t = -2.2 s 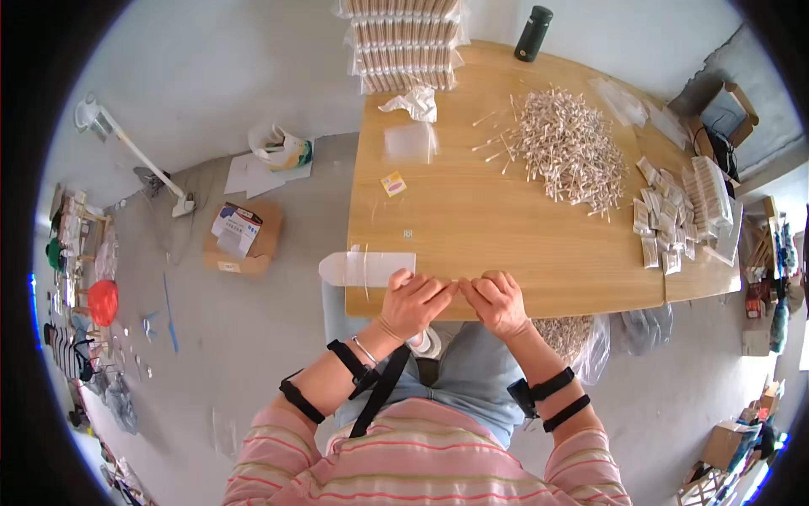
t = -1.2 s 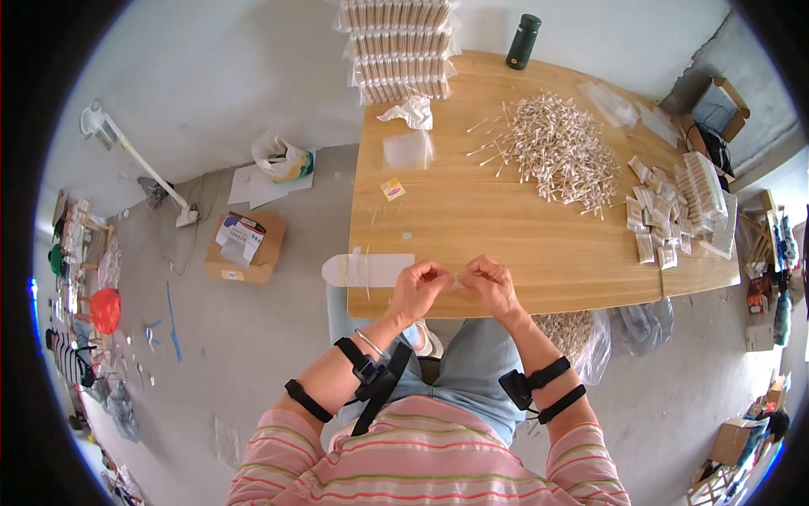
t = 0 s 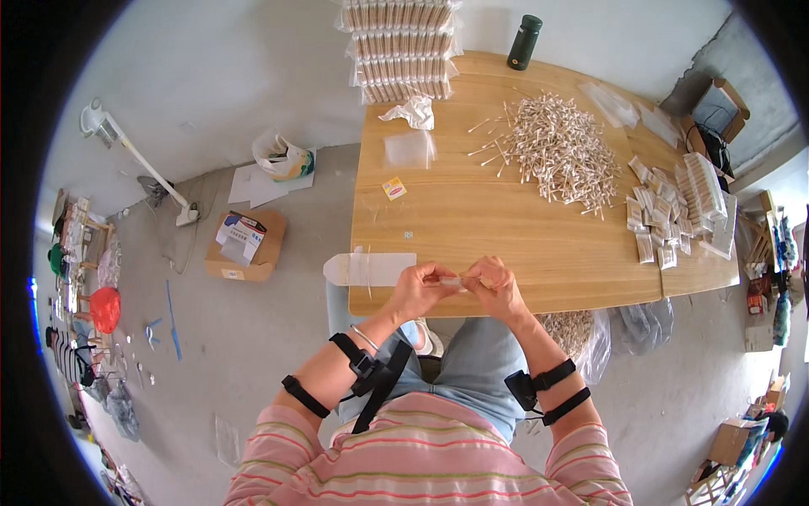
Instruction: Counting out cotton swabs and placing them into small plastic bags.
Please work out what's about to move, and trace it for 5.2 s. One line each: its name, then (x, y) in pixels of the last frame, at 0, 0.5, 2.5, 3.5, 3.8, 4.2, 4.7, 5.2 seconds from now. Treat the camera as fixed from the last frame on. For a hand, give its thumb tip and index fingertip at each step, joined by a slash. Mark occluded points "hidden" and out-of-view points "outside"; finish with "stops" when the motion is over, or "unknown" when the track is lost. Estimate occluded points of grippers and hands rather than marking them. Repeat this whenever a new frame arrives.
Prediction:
large pile of loose cotton swabs: (559, 149) (559, 149) (546, 164) (542, 163) (553, 162) (552, 162) (549, 169) (549, 169)
empty small clear plastic bag: hidden hidden hidden hidden hidden hidden (416, 156) (433, 168)
left hand: (455, 290)/(451, 282) (446, 280)/(443, 272) (400, 274)/(402, 257) (399, 278)/(399, 261) (405, 273)/(406, 256) (410, 272)/(408, 256) stops
right hand: (464, 283)/(468, 282) (458, 285)/(459, 280) (540, 135)/(555, 122) (464, 162)/(470, 139) (474, 195)/(477, 166) (478, 197)/(487, 176) (426, 171)/(432, 152) (443, 181)/(443, 183)

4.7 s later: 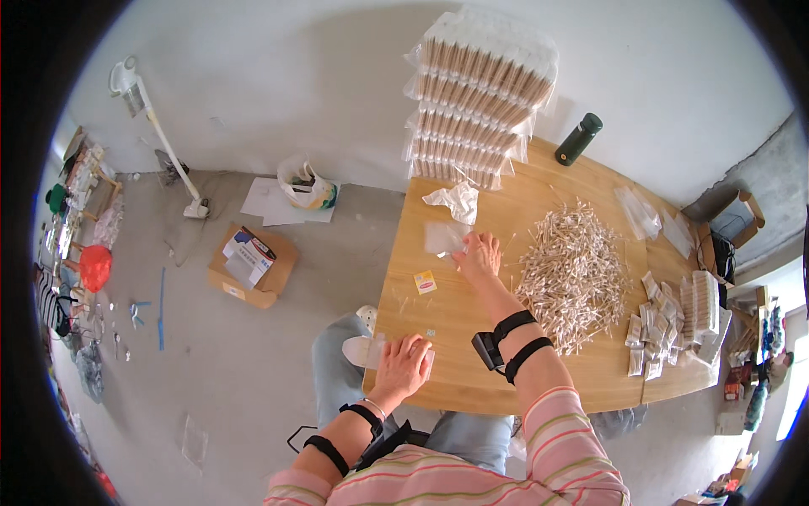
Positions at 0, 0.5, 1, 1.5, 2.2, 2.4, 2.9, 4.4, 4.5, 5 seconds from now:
empty small clear plastic bag: (450, 240) (470, 270) (407, 330) (393, 331) (356, 336) (349, 339) (315, 346) (341, 349) (341, 347) (353, 348)
left hand: (427, 359)/(429, 345) (429, 355)/(430, 341) (405, 334)/(405, 335) (388, 331)/(382, 325) (359, 342)/(357, 338) (362, 345)/(355, 339) (337, 352)/(337, 348) (378, 356)/(367, 351) (378, 355)/(367, 351) (357, 356)/(324, 347)
right hand: (457, 257)/(467, 239) (475, 280)/(474, 281) (428, 343)/(423, 340) (408, 335)/(407, 342) (375, 348)/(383, 349) (381, 341)/(384, 340) (358, 348)/(363, 350) (379, 329)/(383, 329) (378, 330)/(382, 330) (426, 342)/(426, 328)

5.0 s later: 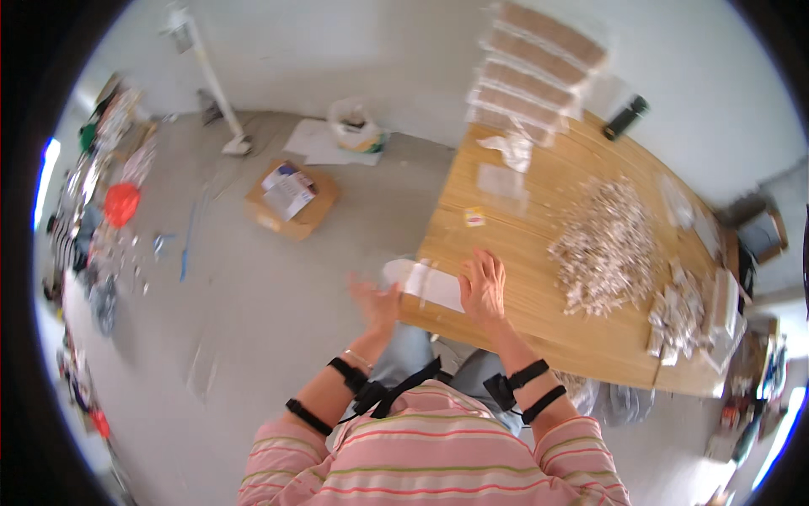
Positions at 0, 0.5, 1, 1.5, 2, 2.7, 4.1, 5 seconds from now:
left hand: (390, 287)/(357, 274) (451, 295)/(457, 264) (516, 293)/(526, 262) (492, 275)/(496, 272) (482, 298)/(488, 286) (496, 307)/(505, 292) (495, 301)/(499, 269) (498, 328)/(501, 285)
right hand: (463, 278)/(465, 264) (542, 304)/(557, 291) (573, 289)/(582, 267) (553, 297)/(557, 284) (505, 284)/(505, 275) (519, 274)/(519, 268) (518, 289)/(514, 280) (526, 300)/(539, 281)

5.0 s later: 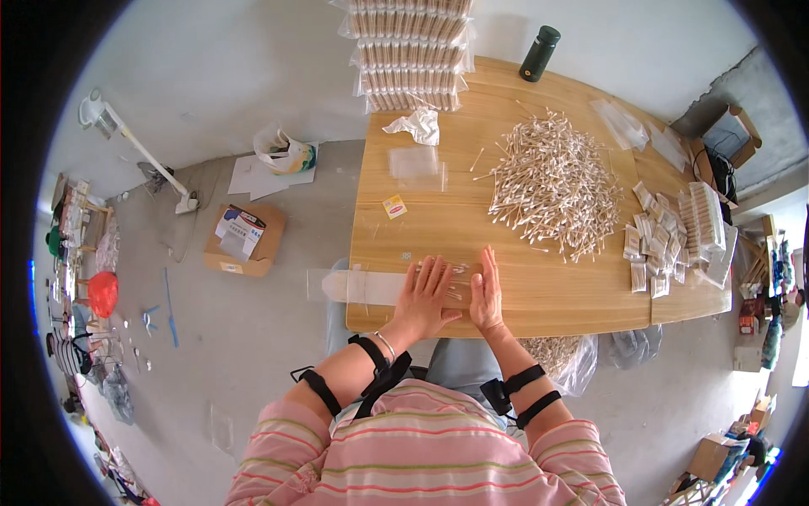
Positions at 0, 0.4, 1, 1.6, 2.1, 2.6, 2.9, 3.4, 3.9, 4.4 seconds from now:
small bunch of cotton swabs: (449, 281) (441, 272) (437, 267) (436, 273) (439, 271) (438, 269) (436, 279) (434, 281) (438, 276) (441, 268)
left hand: (457, 309)/(447, 265) (409, 274)/(402, 245) (406, 271)/(402, 245) (413, 260)/(406, 237) (404, 264)/(400, 246) (411, 259)/(409, 241) (410, 261)/(411, 242) (407, 269)/(408, 249) stops
right hand: (474, 275)/(485, 250) (433, 289)/(442, 251) (424, 287)/(448, 244) (424, 297)/(439, 254) (455, 266)/(472, 240) (453, 259)/(465, 232) (416, 313)/(429, 270) (414, 309)/(429, 266) (426, 311)/(443, 267) (430, 291)/(446, 248)

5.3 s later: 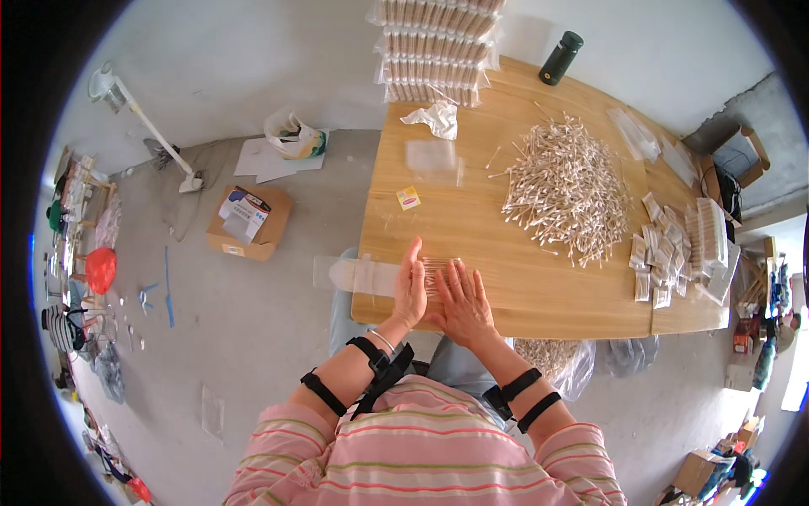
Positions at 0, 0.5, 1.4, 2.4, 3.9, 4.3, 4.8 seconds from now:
left hand: (419, 261)/(418, 241) (434, 267)/(431, 244) (462, 298)/(455, 253) (420, 268)/(420, 250) (413, 272)/(414, 261) (430, 296)/(437, 278) (411, 269)/(404, 243)
right hand: (428, 315)/(441, 272) (460, 267)/(474, 242) (487, 276)/(494, 252) (467, 270)/(465, 264) (536, 326)/(537, 324) (534, 331)/(536, 316) (445, 301)/(447, 268)

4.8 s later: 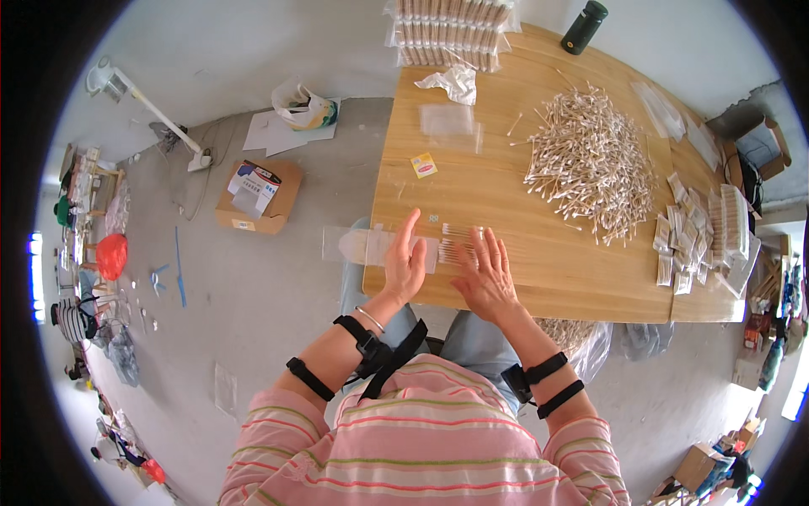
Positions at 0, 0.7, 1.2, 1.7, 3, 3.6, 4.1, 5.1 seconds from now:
small bunch of cotton swabs: (460, 247) (452, 245) (453, 249) (453, 249) (448, 245) (447, 246) (442, 247) (437, 252)
left hand: (427, 240)/(419, 213) (422, 223)/(425, 202) (430, 231)/(431, 208) (429, 237)/(430, 217) (421, 222)/(426, 203) (427, 224)/(430, 205) (417, 226)/(424, 206) (419, 233)/(424, 211)
right hand: (462, 275)/(465, 240) (476, 224)/(477, 205) (494, 183)/(502, 165) (512, 151)/(515, 148) (460, 237)/(454, 229) (469, 230)/(467, 212) (462, 232)/(463, 216) (461, 240)/(458, 221)

